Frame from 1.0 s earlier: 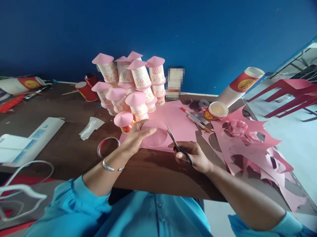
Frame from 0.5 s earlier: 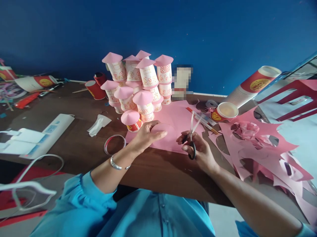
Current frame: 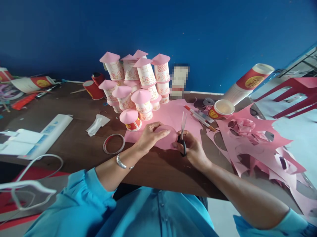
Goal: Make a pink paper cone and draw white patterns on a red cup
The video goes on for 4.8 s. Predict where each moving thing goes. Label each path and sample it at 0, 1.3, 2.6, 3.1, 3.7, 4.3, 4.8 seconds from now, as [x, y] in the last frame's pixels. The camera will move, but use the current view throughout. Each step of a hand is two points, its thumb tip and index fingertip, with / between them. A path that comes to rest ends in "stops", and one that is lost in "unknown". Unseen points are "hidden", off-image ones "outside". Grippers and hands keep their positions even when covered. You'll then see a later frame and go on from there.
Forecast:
black-handled scissors: [182, 136] [181, 140] [181, 142] stops
pink paper circle: [165, 137] [158, 127] [161, 130] stops
left hand: [172, 131]/[167, 132] [164, 122]/[160, 121] [169, 126]/[167, 126] [168, 128]/[168, 126] [168, 130]/[166, 129] stops
right hand: [170, 144]/[177, 138] [175, 145]/[169, 140] [175, 149]/[171, 145] stops

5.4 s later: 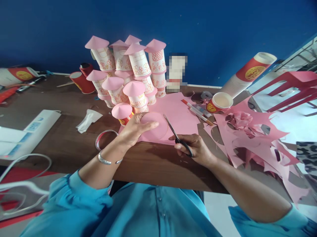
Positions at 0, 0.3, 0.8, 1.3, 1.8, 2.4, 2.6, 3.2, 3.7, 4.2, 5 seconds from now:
black-handled scissors: [177, 139] [177, 139] [177, 138] [183, 132] [184, 130] [189, 125] [192, 122] [185, 119] [182, 125] [184, 127] [178, 133]
pink paper circle: [154, 126] [154, 126] [149, 119] [153, 119] [158, 122] [160, 123] [165, 124] [165, 124] [159, 116] [154, 112] [158, 117]
left hand: [162, 123]/[160, 121] [162, 123]/[160, 119] [155, 114]/[151, 113] [158, 116]/[153, 116] [160, 121]/[155, 119] [158, 123]/[158, 122] [151, 127]/[163, 130] [166, 126]/[162, 124] [159, 116]/[155, 119] [154, 112]/[152, 112] [158, 117]/[156, 117]
right hand: [172, 146]/[167, 144] [172, 146]/[167, 144] [169, 145]/[170, 140] [174, 137]/[178, 130] [174, 132]/[181, 127] unknown

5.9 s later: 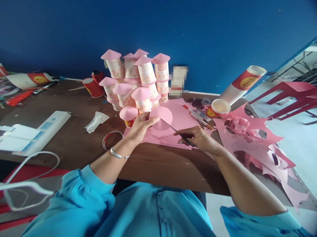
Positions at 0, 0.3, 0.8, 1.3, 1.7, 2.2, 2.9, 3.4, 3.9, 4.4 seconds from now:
black-handled scissors: [179, 134] [184, 129] [190, 126] [188, 123] [194, 127] stops
pink paper circle: [160, 118] [159, 116] [167, 127] [166, 123] [161, 120] [161, 122] [163, 123] [167, 126] [172, 140] [173, 140]
left hand: [162, 118]/[161, 117] [159, 115]/[159, 115] [167, 127]/[164, 127] [167, 125]/[164, 121] [164, 122]/[157, 120] [164, 124]/[158, 119] [164, 125]/[159, 120] [170, 129]/[162, 123] [169, 139]/[162, 131] [171, 127]/[173, 125]
right hand: [175, 141]/[172, 136] [181, 133]/[181, 127] [192, 133]/[188, 120] [187, 124]/[182, 119] [163, 157]/[156, 143] [137, 179]/[138, 154] [184, 181]/[191, 154] [219, 155]/[214, 147] [178, 136]/[177, 125] [219, 113]/[220, 105]

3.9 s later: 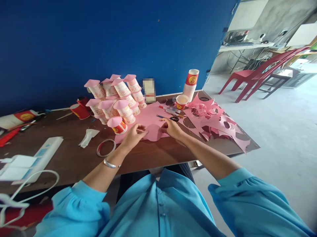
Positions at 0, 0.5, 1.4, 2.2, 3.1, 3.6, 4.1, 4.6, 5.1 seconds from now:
white and blue glue stick: hidden hidden hidden hidden hidden [157, 121] [163, 112] [156, 119] [153, 123]
small translucent glue stick cap: hidden hidden hidden hidden hidden [149, 123] [140, 119] hidden hidden
left hand: [150, 132]/[145, 129] [151, 124]/[152, 122] [147, 125]/[149, 126] [148, 125]/[149, 126] [148, 124]/[149, 120] [150, 124]/[150, 121] [143, 120]/[145, 118] [152, 125]/[149, 118] [153, 124]/[150, 124]
right hand: [159, 130]/[157, 122] [183, 105]/[182, 100] [179, 105]/[176, 94] [183, 103]/[178, 102] [172, 107]/[169, 107] [157, 120]/[155, 124] [166, 111]/[163, 112] [158, 120]/[161, 119] [157, 120]/[153, 123]

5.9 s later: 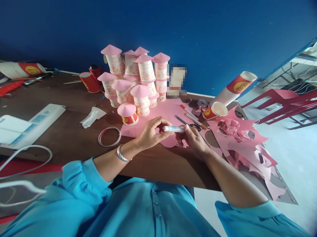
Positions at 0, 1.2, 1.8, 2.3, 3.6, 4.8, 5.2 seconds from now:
white and blue glue stick: [174, 129] [177, 130] [172, 131] [174, 129] [173, 129] [191, 120] [198, 119]
left hand: [174, 131]/[169, 129] [162, 140]/[163, 142] [161, 140]/[162, 141] [161, 141]/[162, 142] [161, 141]/[162, 142] [152, 122]/[153, 118] [158, 118]/[160, 117]
right hand: [184, 125]/[178, 138] [172, 130]/[172, 130] [167, 133]/[168, 131] [168, 130]/[170, 130] [167, 130]/[170, 130] [202, 116]/[193, 117] [210, 114]/[199, 119]

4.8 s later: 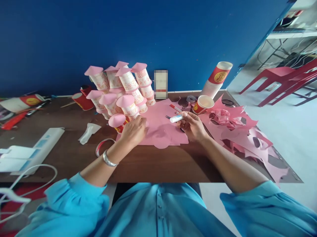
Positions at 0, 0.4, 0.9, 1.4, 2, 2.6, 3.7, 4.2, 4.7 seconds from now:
white and blue glue stick: [177, 118] [182, 117] [166, 121] [164, 122] [163, 121] [171, 115] [164, 127] [174, 113] [180, 114]
small translucent glue stick cap: hidden hidden hidden hidden hidden [148, 122] [157, 127] [166, 112] hidden
left hand: [145, 127]/[145, 124] [149, 122]/[152, 121] [170, 123]/[170, 118] [168, 124]/[166, 121] [167, 122]/[165, 120] [147, 128]/[150, 123] [157, 127]/[157, 128] [157, 124]/[159, 117] [159, 134]/[160, 125]
right hand: [184, 113]/[180, 116] [189, 110]/[184, 116] [176, 119]/[172, 125] [172, 122]/[170, 124] [171, 124]/[170, 120] [177, 116]/[177, 117] [170, 127]/[166, 127] [177, 114]/[177, 115] [181, 118]/[180, 117]

